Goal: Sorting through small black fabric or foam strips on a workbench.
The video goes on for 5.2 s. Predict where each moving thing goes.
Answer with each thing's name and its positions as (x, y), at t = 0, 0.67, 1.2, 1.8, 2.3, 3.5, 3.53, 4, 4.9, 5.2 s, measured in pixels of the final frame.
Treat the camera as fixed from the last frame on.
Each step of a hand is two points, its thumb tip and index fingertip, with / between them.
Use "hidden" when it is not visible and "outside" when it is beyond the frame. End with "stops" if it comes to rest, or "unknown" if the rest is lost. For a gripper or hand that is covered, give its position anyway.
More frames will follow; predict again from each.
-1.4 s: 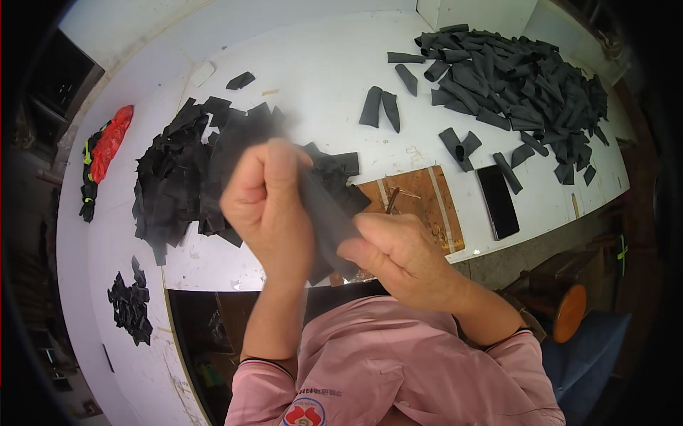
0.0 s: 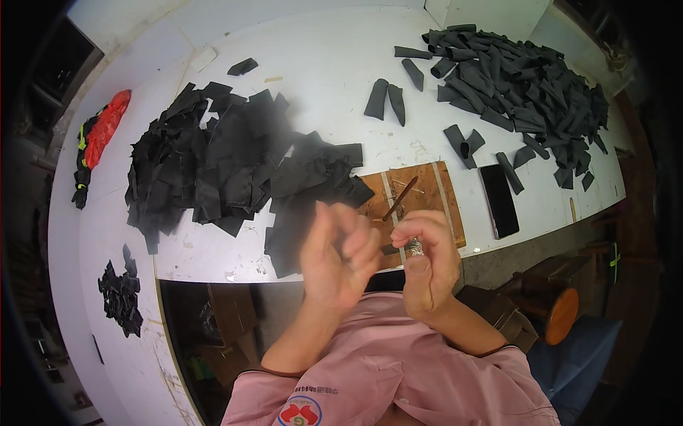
small black fabric sleeve: (391, 249) (407, 244) (423, 243) (433, 228) (428, 226) (336, 187) (337, 183) (335, 233) (365, 247) (373, 255)
left hand: (315, 206)/(344, 228) (393, 261)/(386, 229) (410, 263)/(403, 244) (415, 256)/(407, 237) (412, 246)/(413, 233) (149, 356)/(142, 329) (152, 355)/(145, 327) (326, 238)/(325, 222) (347, 259)/(355, 248) (363, 281)/(368, 279)
right hand: (405, 250)/(406, 225) (428, 233)/(430, 210) (433, 237)/(426, 238) (444, 218)/(438, 215) (440, 220)/(434, 217) (336, 198)/(338, 196) (336, 189)/(341, 191) (341, 229)/(349, 237) (372, 253)/(376, 249) (383, 254)/(392, 252)

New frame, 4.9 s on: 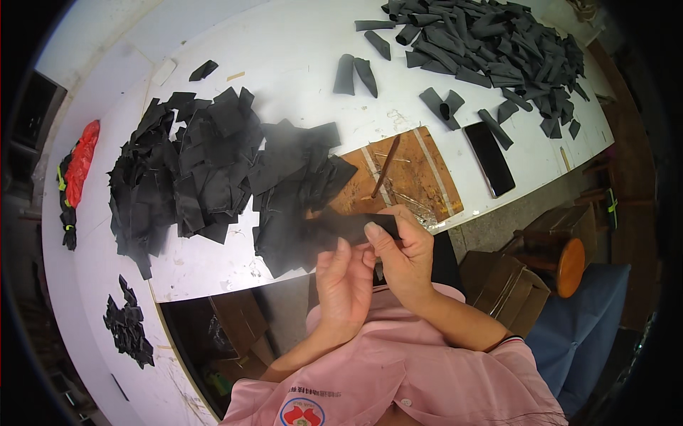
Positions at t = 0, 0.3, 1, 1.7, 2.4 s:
small black fabric sleeve: (357, 228) (367, 235) (375, 233) (374, 223) (366, 217)
left hand: (341, 244)/(347, 232) (362, 265)/(367, 262) (375, 248)/(365, 251) (364, 242)/(363, 235) (361, 236)/(355, 226)
right hand: (366, 233)/(370, 228) (377, 232)/(387, 229) (386, 245)/(393, 240) (386, 241)/(395, 242) (385, 233)/(383, 226)

